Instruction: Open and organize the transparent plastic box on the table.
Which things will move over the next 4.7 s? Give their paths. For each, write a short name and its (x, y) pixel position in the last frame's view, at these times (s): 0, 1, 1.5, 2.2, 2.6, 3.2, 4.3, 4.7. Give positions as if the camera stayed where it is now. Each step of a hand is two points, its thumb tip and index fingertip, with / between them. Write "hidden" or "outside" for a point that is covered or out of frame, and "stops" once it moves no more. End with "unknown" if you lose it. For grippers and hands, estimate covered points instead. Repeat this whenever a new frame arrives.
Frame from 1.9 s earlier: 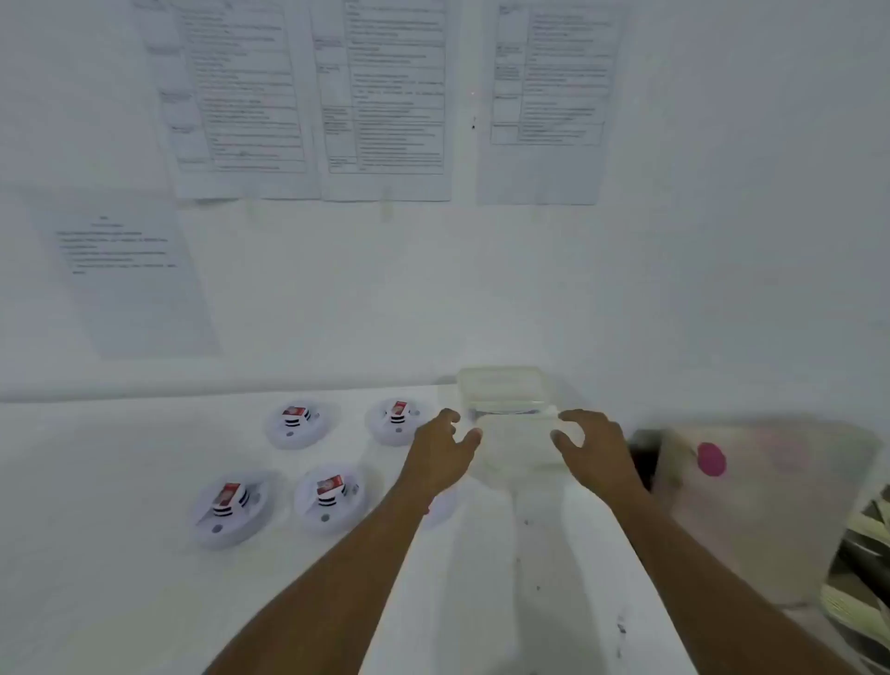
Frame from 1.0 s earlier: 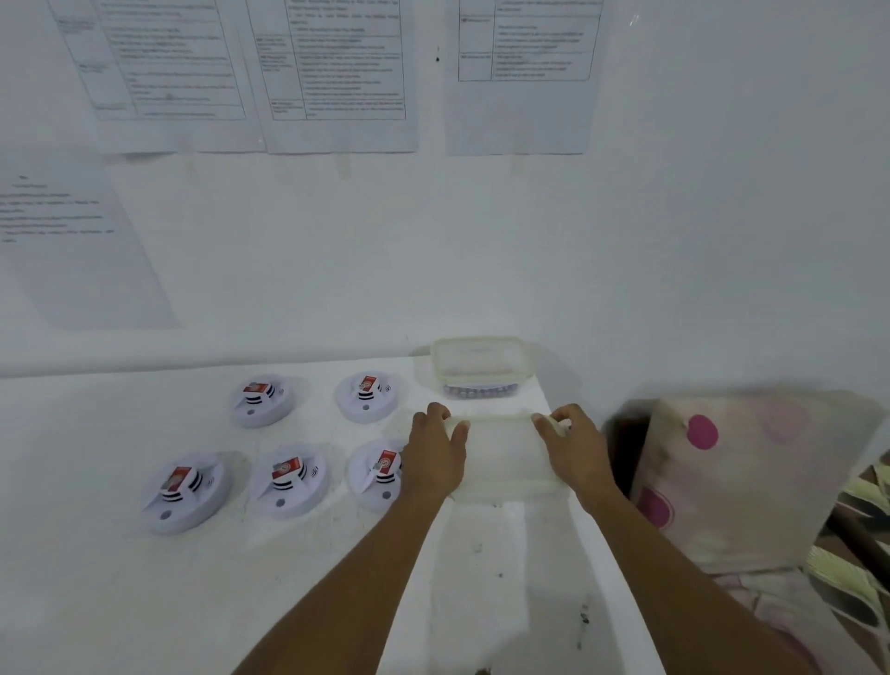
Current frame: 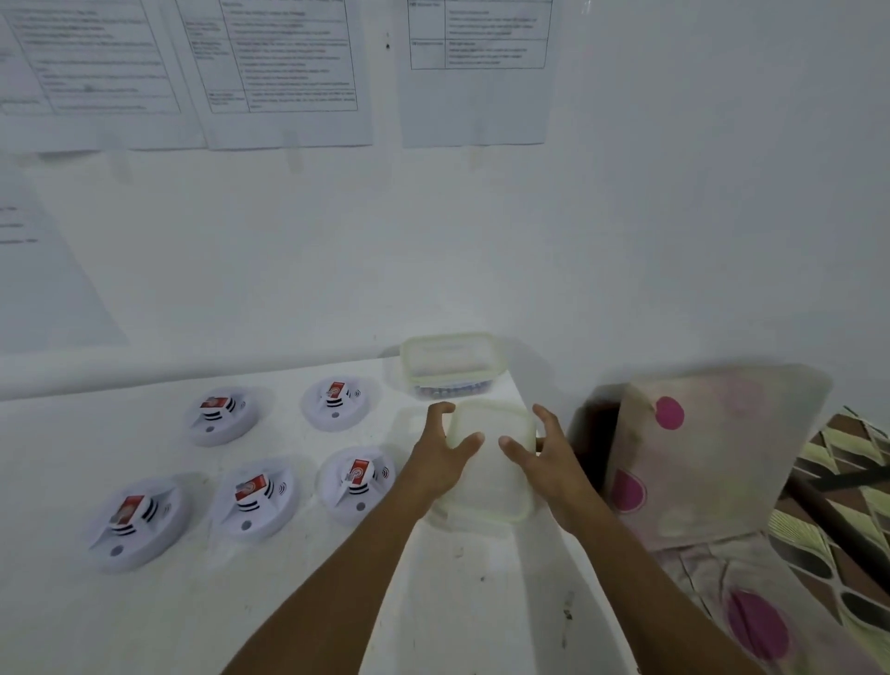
large clear plastic box: (485, 473) (494, 471) (485, 468) (485, 468) (503, 488) (494, 446) (480, 453) (480, 453)
large green-rimmed lid: (487, 457) (490, 452) (469, 376) (447, 417) (432, 406) (487, 461) (483, 469) (483, 469)
left hand: (482, 427)/(457, 407) (468, 447)/(423, 410) (410, 377)/(397, 336) (387, 420)/(377, 390) (379, 413)/(368, 381) (424, 446)/(414, 408) (419, 346)/(403, 338) (420, 354)/(399, 329)
right hand: (499, 434)/(531, 403) (519, 437)/(567, 399) (556, 340)/(545, 364) (538, 424)/(546, 392) (569, 459)/(559, 420) (541, 434)/(554, 408) (476, 344)/(491, 332) (475, 350)/(495, 335)

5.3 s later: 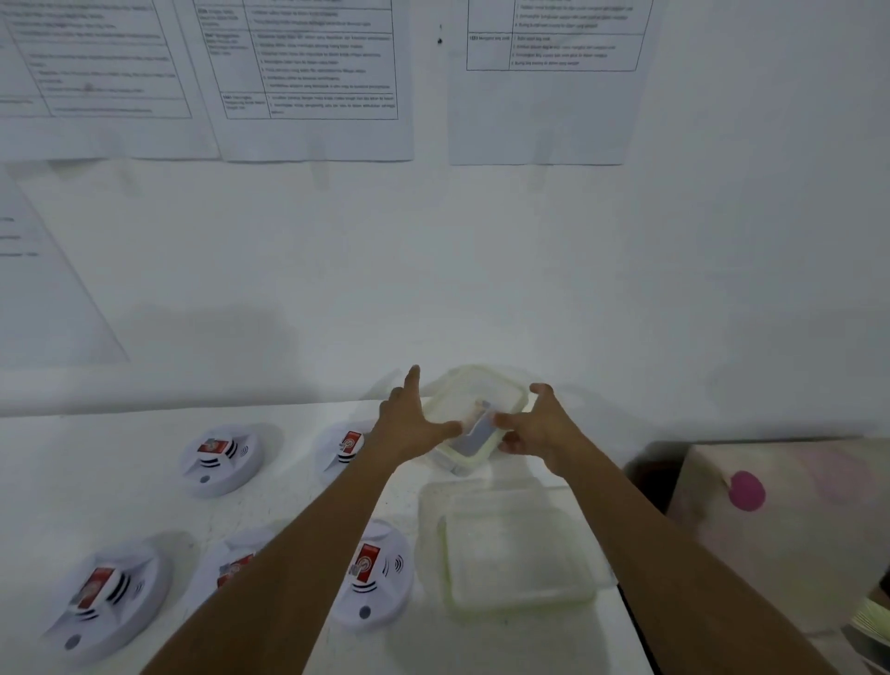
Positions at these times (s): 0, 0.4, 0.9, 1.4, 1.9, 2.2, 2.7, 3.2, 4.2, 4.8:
small clear box of batteries: (476, 427) (473, 424) (475, 426) (486, 439) (486, 439) (486, 439) (499, 434) (505, 403) (484, 425) (483, 427)
small green-rimmed lid: (476, 409) (473, 410) (476, 411) (486, 411) (473, 375) (478, 405) (416, 370) (482, 430) (483, 442) (483, 442)
left hand: (462, 419)/(412, 366) (471, 395)/(446, 374) (475, 398)/(444, 366) (431, 414)/(418, 395) (392, 368)/(401, 384) (405, 417)/(397, 395) (356, 389)/(342, 367) (415, 421)/(412, 397) (427, 418)/(421, 403) (412, 602)/(400, 552)
right hand: (488, 421)/(525, 387) (494, 421)/(526, 397) (482, 407)/(524, 350) (539, 394)/(553, 374) (559, 366)/(550, 370) (549, 381)/(546, 364) (558, 429)/(553, 409) (571, 410)/(569, 393) (540, 410)/(550, 390) (465, 499)/(456, 473)

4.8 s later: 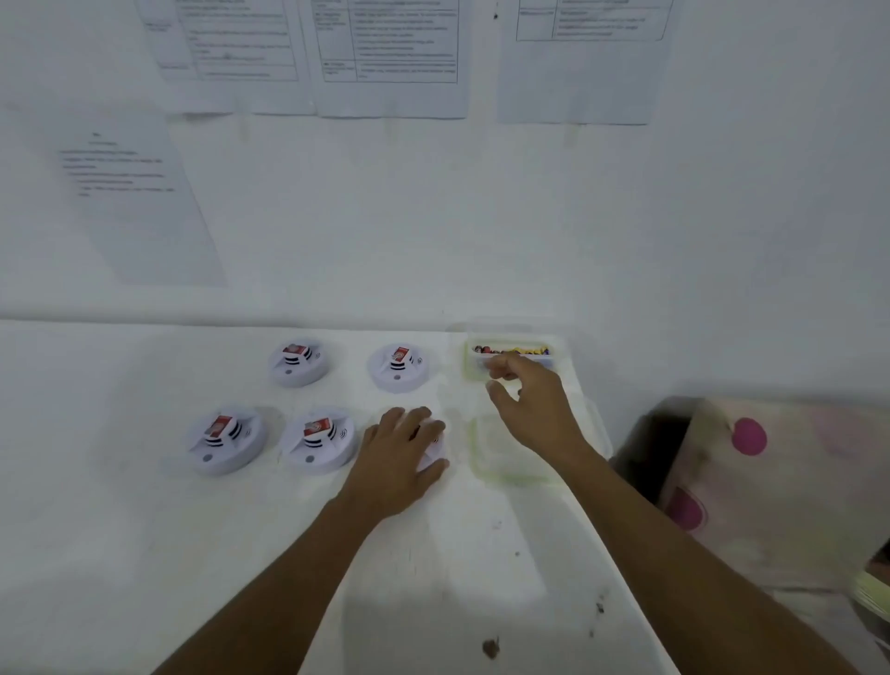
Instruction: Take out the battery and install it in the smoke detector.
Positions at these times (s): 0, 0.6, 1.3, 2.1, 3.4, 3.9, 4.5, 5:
white smoke detector: (414, 443) (365, 398) (328, 391) (362, 393) (410, 376) (424, 367) (426, 365) (424, 376)
white detector back plate: hidden (371, 398) (399, 456) hidden (418, 458) stops
blue and yellow battery: hidden hidden (325, 400) (359, 404) (491, 442) hidden hidden (489, 440)
blue and yellow battery: hidden hidden (327, 413) (369, 415) (412, 399) (425, 388) (427, 387) (511, 435)
left hand: (446, 461)/(437, 432) (354, 357)/(382, 354) (295, 363)/(326, 349) (334, 371)/(363, 351) (382, 350)/(410, 335) (391, 337)/(422, 326) (396, 335)/(421, 321) (389, 346)/(420, 337)
right hand: (491, 384)/(485, 366) (361, 417)/(378, 372) (417, 445)/(400, 422) (343, 414)/(373, 371) (490, 430)/(487, 426) (450, 393)/(441, 392) (450, 375)/(451, 388) (512, 419)/(508, 417)

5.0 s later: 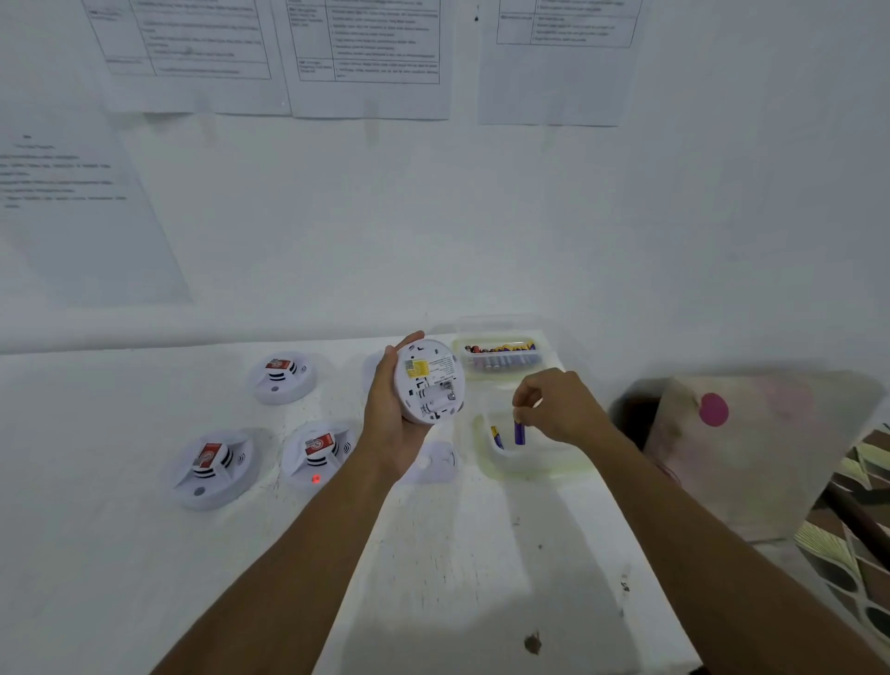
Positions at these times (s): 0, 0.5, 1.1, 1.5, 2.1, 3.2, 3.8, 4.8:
white smoke detector: (428, 380) (391, 392) (331, 410) (371, 379) (410, 345) (422, 325) (408, 336) (413, 338)
red battery: hidden hidden hidden hidden (475, 351) (431, 338) (417, 351) (421, 355)
left hand: (393, 353)/(422, 341) (355, 363)/(386, 352) (298, 379)/(329, 366) (341, 345)/(373, 336) (385, 318)/(411, 311) (390, 303)/(416, 296) (378, 312)/(403, 305) (383, 311)/(409, 304)
right hand: (519, 415)/(517, 413) (487, 406)/(476, 401) (410, 461)/(401, 436) (475, 364)/(467, 360) (483, 340)/(477, 339) (447, 329)/(448, 333) (477, 342)/(469, 338) (436, 328)/(433, 320)

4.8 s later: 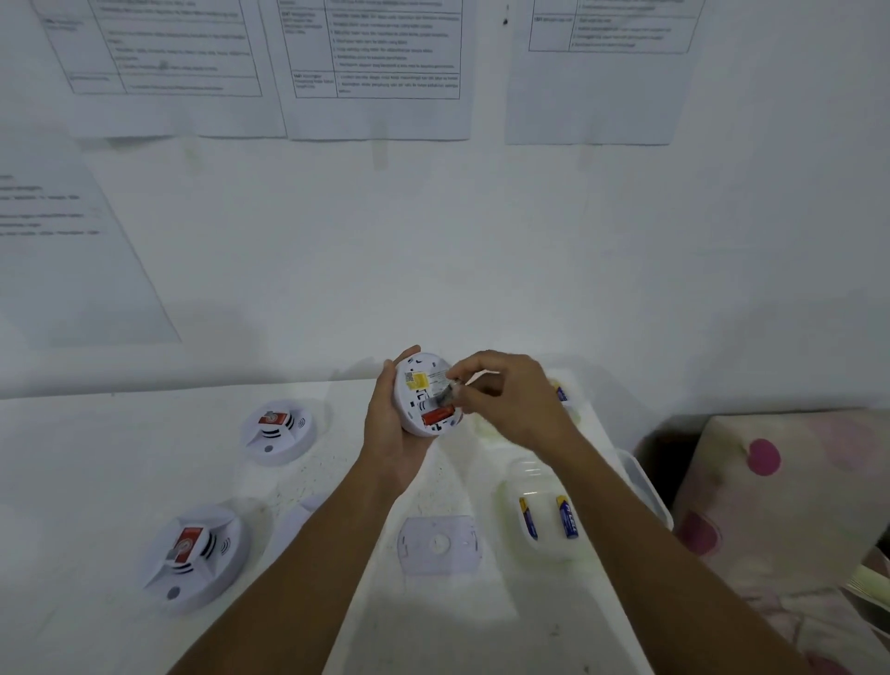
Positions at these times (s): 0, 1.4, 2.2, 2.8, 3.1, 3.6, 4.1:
white smoke detector: (428, 394) (344, 520) (403, 508) (390, 509) (385, 508) (411, 516) (416, 573)
white detector back plate: (439, 546) (433, 573) (413, 504) (404, 496) (401, 496) hidden hidden
red battery: (438, 415) (354, 550) (397, 542) hidden hidden hidden hidden
black battery: (445, 395) (351, 534) hidden hidden hidden hidden hidden
left hand: (393, 364)/(424, 352) (305, 479)/(345, 466) (362, 471)/(409, 457) (362, 468)/(405, 450) (353, 461)/(399, 443) (395, 514)/(387, 465) (401, 578)/(395, 528)
right hand: (457, 390)/(453, 381) (423, 617)/(423, 540) (403, 500)/(418, 465) (381, 511)/(400, 475) (389, 504)/(403, 480) (417, 528)/(437, 470) (413, 605)/(433, 540)

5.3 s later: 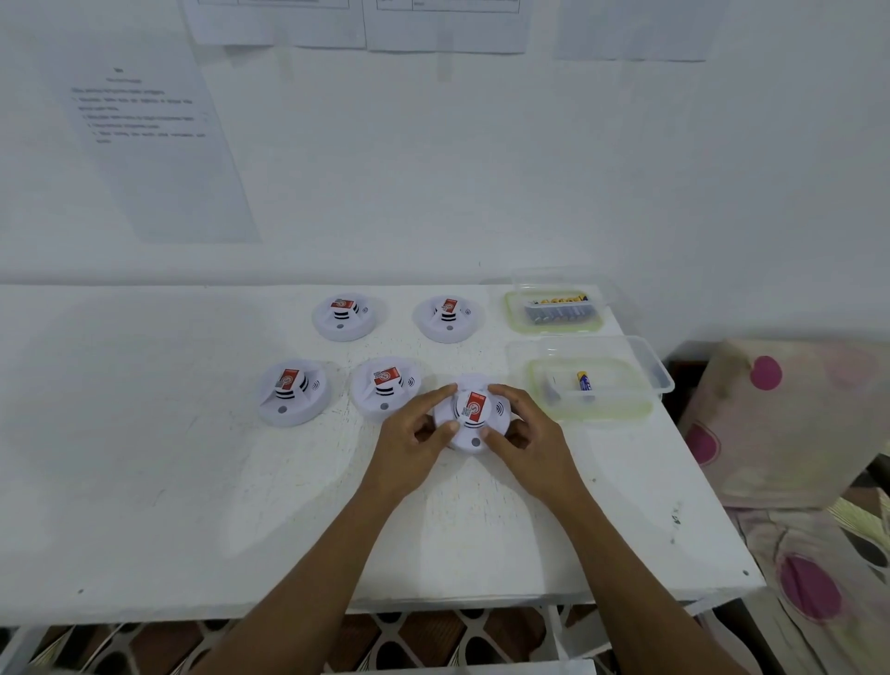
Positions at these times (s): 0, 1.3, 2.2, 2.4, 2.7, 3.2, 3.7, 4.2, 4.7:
white smoke detector: (473, 415) (474, 417) (473, 418) (474, 418) (474, 417) (474, 417) (476, 416) (477, 399) (472, 385)
left hand: (454, 422)/(452, 386) (456, 423)/(455, 388) (456, 423)/(453, 389) (456, 423)/(453, 389) (455, 423)/(454, 390) (456, 424)/(455, 390) (460, 424)/(457, 391) (459, 421)/(453, 389) (433, 389)/(424, 358)

